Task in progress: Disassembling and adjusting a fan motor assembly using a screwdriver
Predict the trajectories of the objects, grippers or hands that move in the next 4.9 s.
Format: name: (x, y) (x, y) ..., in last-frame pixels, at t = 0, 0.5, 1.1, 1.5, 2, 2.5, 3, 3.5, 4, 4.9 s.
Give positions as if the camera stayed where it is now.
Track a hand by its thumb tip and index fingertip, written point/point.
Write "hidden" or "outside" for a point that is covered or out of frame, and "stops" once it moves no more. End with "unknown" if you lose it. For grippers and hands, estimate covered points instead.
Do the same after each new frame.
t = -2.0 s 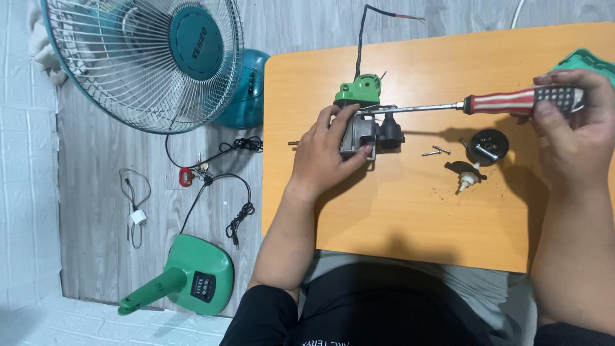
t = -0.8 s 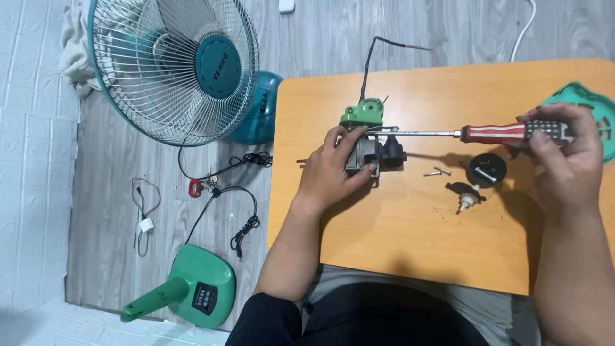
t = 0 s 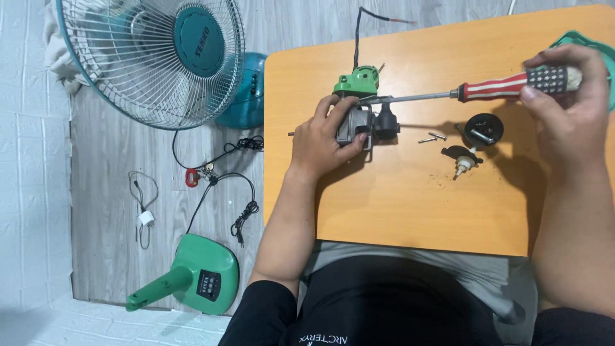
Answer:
screwdriver with stars-and-stripes handle: (467, 92) (468, 97) (469, 101) (468, 102) (468, 103) (466, 101) (466, 101) (468, 100) (484, 89) (513, 57)
left hand: (362, 135)/(354, 99) (363, 140)/(356, 101) (366, 142)/(354, 105) (362, 142)/(353, 103) (362, 143)/(357, 103) (359, 142)/(353, 103) (359, 143)/(357, 104) (361, 144)/(358, 103) (359, 123)/(358, 113) (397, 132)/(390, 129)
right hand: (530, 92)/(557, 53) (537, 82)/(550, 66) (530, 108)/(557, 60) (531, 108)/(569, 53) (538, 94)/(548, 68) (528, 115)/(564, 62) (530, 97)/(568, 51) (527, 107)/(565, 81) (551, 103)/(589, 79) (579, 78)/(607, 58)

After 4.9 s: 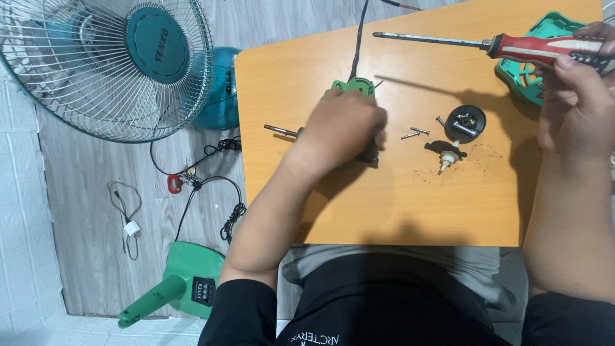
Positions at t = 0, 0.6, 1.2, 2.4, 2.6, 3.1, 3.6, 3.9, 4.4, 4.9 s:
screwdriver with stars-and-stripes handle: (499, 46) (496, 41) (499, 40) (455, 66) (436, 78) (439, 71) (434, 77) stops
fan motor assembly with green bracket: (344, 132) (332, 137) (337, 135) (336, 135) (335, 134) (335, 133) (336, 135) (339, 139) (346, 145) (346, 150)
left hand: (382, 135)/(373, 133) (417, 121)/(419, 116) (376, 160)/(374, 130) (354, 162)/(333, 115) (354, 162)/(329, 111) (351, 169)/(316, 106) (347, 167)/(323, 112) (344, 170)/(332, 118) (346, 171)/(332, 122) (347, 176)/(333, 132)
right hand: (570, 65)/(599, 42) (563, 60)/(597, 47) (582, 51)/(611, 35) (510, 76)/(543, 67) (477, 105)/(489, 84) (486, 103)/(471, 76) (471, 95)/(462, 81) (470, 99)/(462, 83) (455, 101)/(456, 81) (429, 106)/(431, 91)

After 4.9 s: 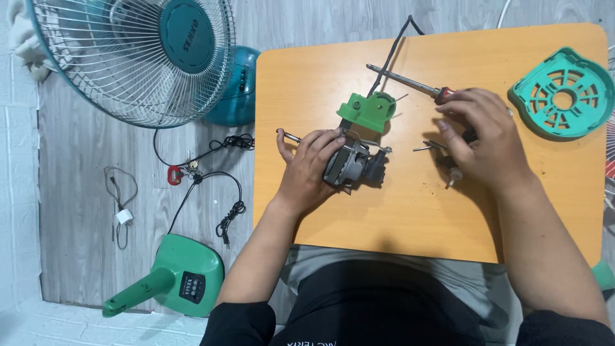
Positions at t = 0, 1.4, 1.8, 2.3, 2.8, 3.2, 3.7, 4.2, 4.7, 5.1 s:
fan motor assembly with green bracket: (352, 158) (354, 162) (353, 161) (351, 157) (343, 150) (336, 143) (336, 146) (337, 145) (333, 144) (331, 146)
left hand: (352, 183)/(344, 139) (353, 176)/(350, 152) (361, 183)/(348, 148) (354, 179)/(346, 140) (355, 169)/(330, 132) (354, 170)/(320, 124) (355, 173)/(324, 128) (359, 180)/(326, 129) (355, 174)/(320, 128) (353, 177)/(316, 132)
right hand: (439, 125)/(443, 111) (389, 121)/(377, 102) (383, 118)/(374, 101) (384, 107)/(374, 82) (423, 80)/(422, 54) (469, 76)/(475, 47) (481, 98)/(484, 65) (460, 104)/(477, 70) (430, 121)/(428, 93) (380, 149)/(378, 126)

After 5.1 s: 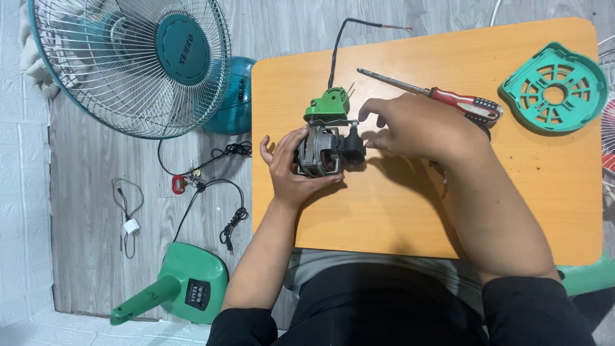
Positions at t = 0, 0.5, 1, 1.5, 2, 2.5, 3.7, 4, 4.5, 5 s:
fan motor assembly with green bracket: (324, 145) (315, 149) (308, 151) (304, 154) (302, 155) (301, 154) (296, 154) (294, 154) (299, 153) (325, 155)
left hand: (347, 175)/(309, 133) (340, 182)/(299, 139) (331, 184)/(290, 139) (326, 190)/(290, 139) (325, 190)/(287, 140) (323, 191)/(287, 139) (301, 192)/(278, 135) (290, 189)/(275, 133) (291, 188)/(273, 134) (342, 190)/(309, 144)
right hand: (371, 145)/(369, 124) (358, 165)/(347, 137) (347, 172)/(338, 141) (343, 174)/(330, 152) (341, 173)/(330, 151) (338, 172)/(326, 153) (314, 175)/(307, 148) (311, 174)/(305, 144) (343, 143)/(336, 127) (460, 115)/(460, 101)

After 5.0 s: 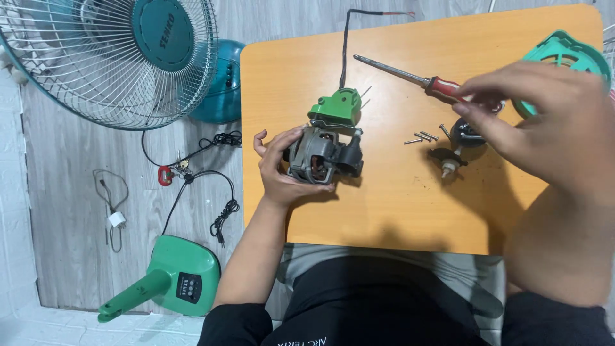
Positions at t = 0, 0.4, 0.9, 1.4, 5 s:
screwdriver with stars-and-stripes handle: (430, 85) (430, 85) (430, 85) (430, 85) (595, 145)
thick silver bolt: (473, 137) (473, 137) (477, 128) (485, 162) (481, 169)
left hand: (338, 184)/(303, 136) (344, 188)/(313, 135) (347, 185)/(319, 135) (347, 190)/(318, 135) (355, 191)/(338, 162)
right hand: (466, 106)/(467, 91) (481, 156)/(491, 135) (495, 135)/(490, 125) (501, 157)/(504, 153) outside

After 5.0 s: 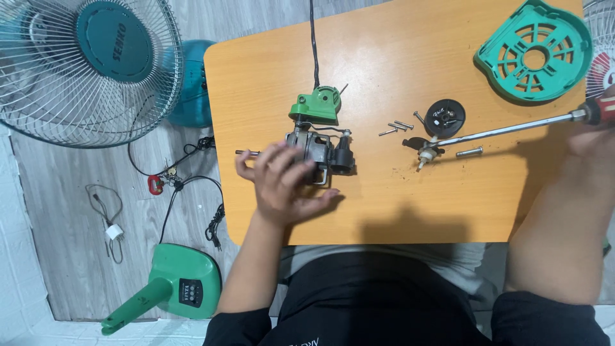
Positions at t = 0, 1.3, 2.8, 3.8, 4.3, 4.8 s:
screwdriver with stars-and-stripes handle: (588, 113) (538, 128) (536, 139) (540, 141) (541, 151) (540, 149)
left hand: (338, 188)/(316, 161) (384, 182)/(380, 182) (386, 177)/(388, 171) stops
right hand: outside/(614, 93) outside/(599, 73) outside/(575, 119) outside/(583, 127) (605, 134)/(570, 141) (584, 138)/(573, 144)

